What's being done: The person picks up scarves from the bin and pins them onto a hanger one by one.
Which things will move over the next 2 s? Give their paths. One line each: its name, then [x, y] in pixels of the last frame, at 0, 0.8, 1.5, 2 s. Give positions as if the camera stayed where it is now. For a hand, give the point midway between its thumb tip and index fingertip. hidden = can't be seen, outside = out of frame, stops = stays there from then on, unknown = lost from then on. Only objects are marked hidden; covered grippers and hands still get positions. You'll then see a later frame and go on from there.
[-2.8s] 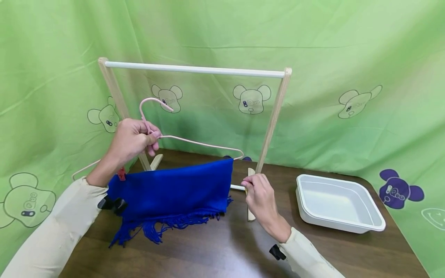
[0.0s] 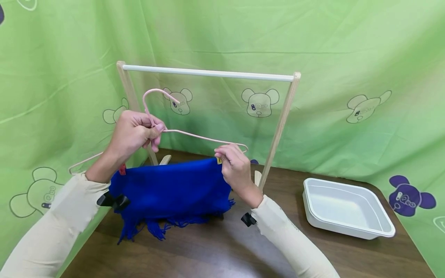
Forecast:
pink wire hanger: [166, 130] [164, 129] [162, 120] [162, 116]
blue fringed scarf: [172, 193] [174, 191] [172, 185] [172, 182]
yellow clothespin: [219, 159] [217, 152] [212, 141] [211, 137]
left hand: [177, 130] [174, 127] [171, 119] [173, 114]
right hand: [226, 151] [239, 165] [261, 186] [269, 195]

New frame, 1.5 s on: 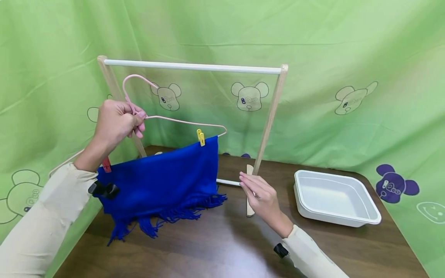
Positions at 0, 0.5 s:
right hand: [252, 181] [260, 189]

